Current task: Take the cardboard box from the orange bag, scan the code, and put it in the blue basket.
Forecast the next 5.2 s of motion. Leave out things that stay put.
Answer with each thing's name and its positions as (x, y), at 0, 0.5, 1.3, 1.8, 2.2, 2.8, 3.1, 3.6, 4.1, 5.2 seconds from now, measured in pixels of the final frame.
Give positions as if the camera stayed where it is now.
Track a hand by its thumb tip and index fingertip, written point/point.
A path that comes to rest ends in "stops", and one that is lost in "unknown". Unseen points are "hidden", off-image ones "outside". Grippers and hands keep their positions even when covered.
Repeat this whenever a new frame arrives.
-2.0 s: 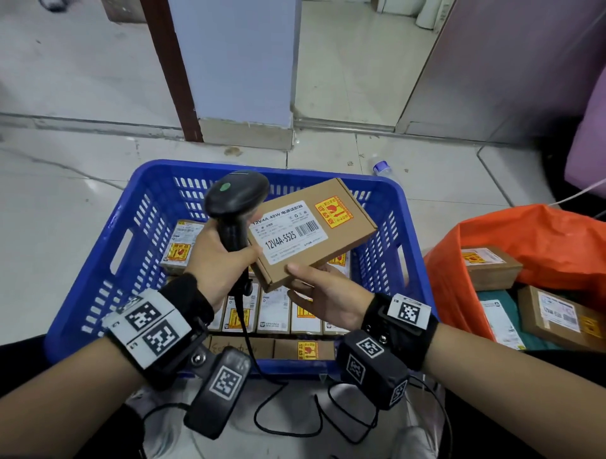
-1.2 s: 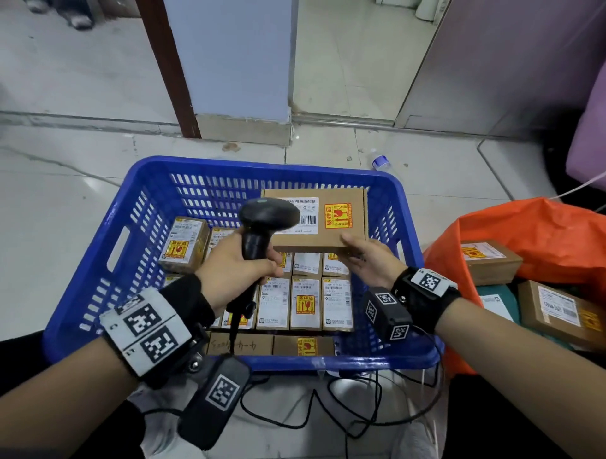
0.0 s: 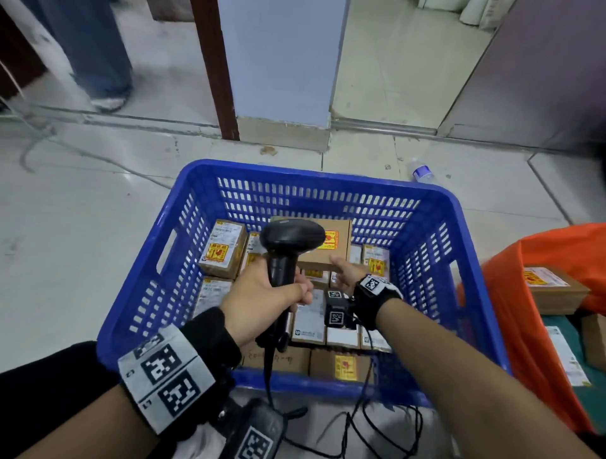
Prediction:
black handheld barcode scanner: (283, 265) (275, 261) (371, 261) (546, 306) (549, 303) (540, 295) (530, 281) (453, 251) (276, 232) (284, 238)
flat cardboard box labeled 12V4A-5525: (317, 242) (296, 242) (260, 243) stops
flat cardboard box labeled 12V4A-5525: (596, 341) (596, 341) (596, 341) (596, 341) outside outside outside (518, 224) (346, 220) (351, 236)
left hand: (304, 288)/(305, 278) (294, 284)/(293, 273) (394, 286)/(397, 280) (589, 345)/(565, 327) (581, 337)/(569, 327) (571, 327)/(555, 311) (566, 318)/(548, 298) (480, 282)/(480, 270) (310, 252)/(306, 228) (305, 267)/(305, 232)

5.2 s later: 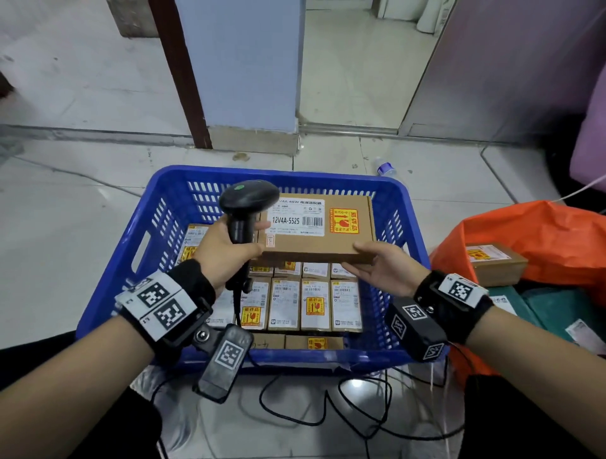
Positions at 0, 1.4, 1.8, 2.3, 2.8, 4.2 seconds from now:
black handheld barcode scanner: (242, 225) (250, 258) (212, 252) (188, 250) (204, 246) (460, 260)
flat cardboard box labeled 12V4A-5525: (315, 227) (287, 236) (290, 239) (252, 235) (254, 236) (273, 235)
left hand: (263, 249)/(261, 219) (272, 275)/(269, 267) (237, 264)/(233, 254) (216, 259)/(212, 252) (229, 255)/(226, 246) (487, 279)/(473, 269)
right hand: (354, 246)/(346, 240) (311, 258)/(319, 249) (314, 253)/(318, 254) (271, 246)/(287, 248) (269, 244)/(291, 256) (509, 265)/(501, 289)

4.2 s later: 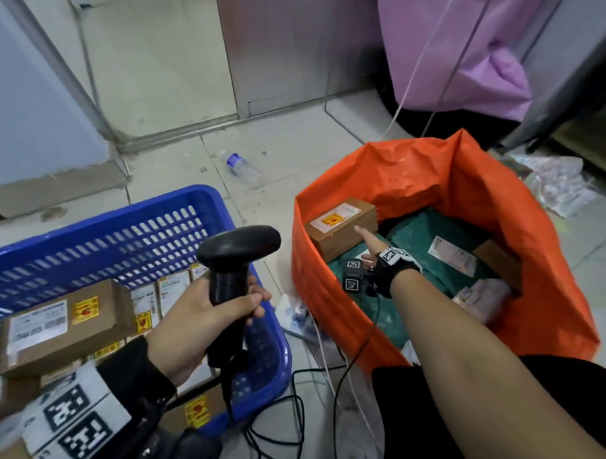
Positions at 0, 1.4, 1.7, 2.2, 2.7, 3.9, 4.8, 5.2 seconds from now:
black handheld barcode scanner: (230, 284) outside outside outside outside outside outside outside
thick cardboard box with yellow sticker on its label: (340, 226) (294, 177) (145, 232) (67, 314) (54, 334) (106, 342) (104, 362) (105, 363)
left hand: (260, 297)/(258, 282) (40, 363)/(59, 326) outside outside outside outside outside outside
right hand: (350, 224)/(359, 246) (281, 187)/(310, 191) (136, 260)/(180, 242) (67, 353)/(105, 305) (54, 371)/(90, 313) (102, 366)/(139, 336) (88, 402)/(83, 408) (128, 356)/(161, 344)

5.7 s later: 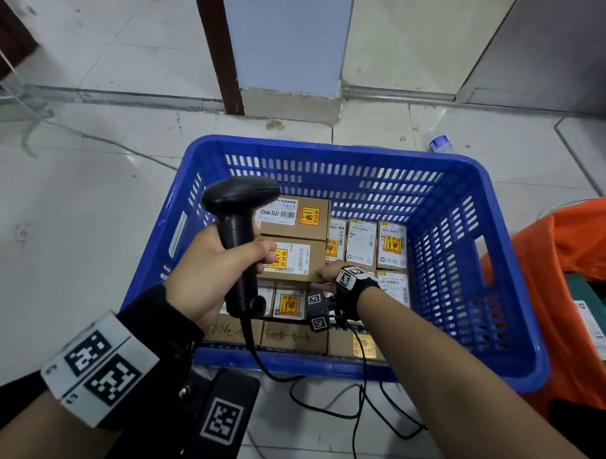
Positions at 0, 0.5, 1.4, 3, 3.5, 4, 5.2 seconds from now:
black handheld barcode scanner: (237, 234) (237, 234) (503, 234) outside outside outside (329, 239)
thick cardboard box with yellow sticker on its label: (289, 260) (291, 259) hidden hidden hidden hidden (307, 283)
small cardboard box with large white label: outside outside outside outside outside outside (420, 202)
left hand: (275, 245)/(268, 234) (274, 245)/(268, 232) (550, 271)/(535, 248) outside outside outside (378, 273)/(354, 242)
right hand: (315, 268)/(318, 276) (305, 273)/(305, 275) (467, 225)/(460, 232) unknown

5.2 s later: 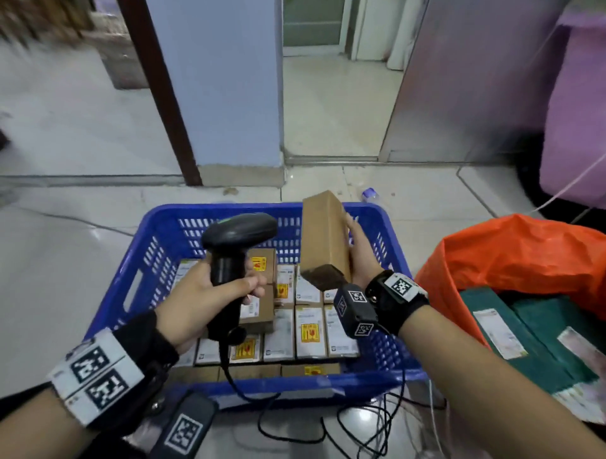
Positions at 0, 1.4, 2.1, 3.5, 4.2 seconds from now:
black handheld barcode scanner: (230, 265) (192, 263) (186, 263) (202, 276) (184, 274)
small cardboard box with large white label: (325, 238) (261, 258) (258, 291) (247, 260) (245, 263)
left hand: (260, 282)/(255, 267) (216, 273)/(219, 265) (214, 272)/(214, 258) (226, 287)/(223, 283) (211, 285)/(208, 279)
right hand: (340, 217)/(320, 230) (262, 251)/(260, 256) (257, 267)/(257, 254) (249, 245)/(261, 243) (252, 251)/(263, 249)

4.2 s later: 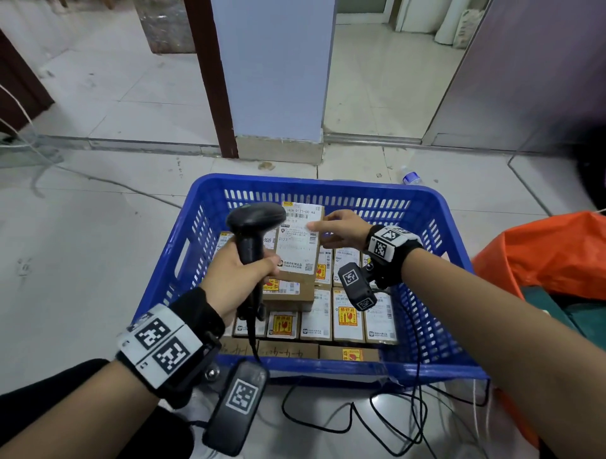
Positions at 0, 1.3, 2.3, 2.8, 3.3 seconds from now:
black handheld barcode scanner: (251, 246) (154, 234) (159, 234) (174, 227) (301, 239)
small cardboard box with large white label: (298, 240) (215, 303) (224, 296) hidden hidden
left hand: (277, 260)/(274, 254) (189, 238)/(186, 234) (195, 236)/(190, 233) (208, 233)/(204, 228) (329, 248)/(326, 246)
right hand: (307, 228)/(316, 227) (219, 281)/(234, 280) (235, 323)/(226, 299) unknown

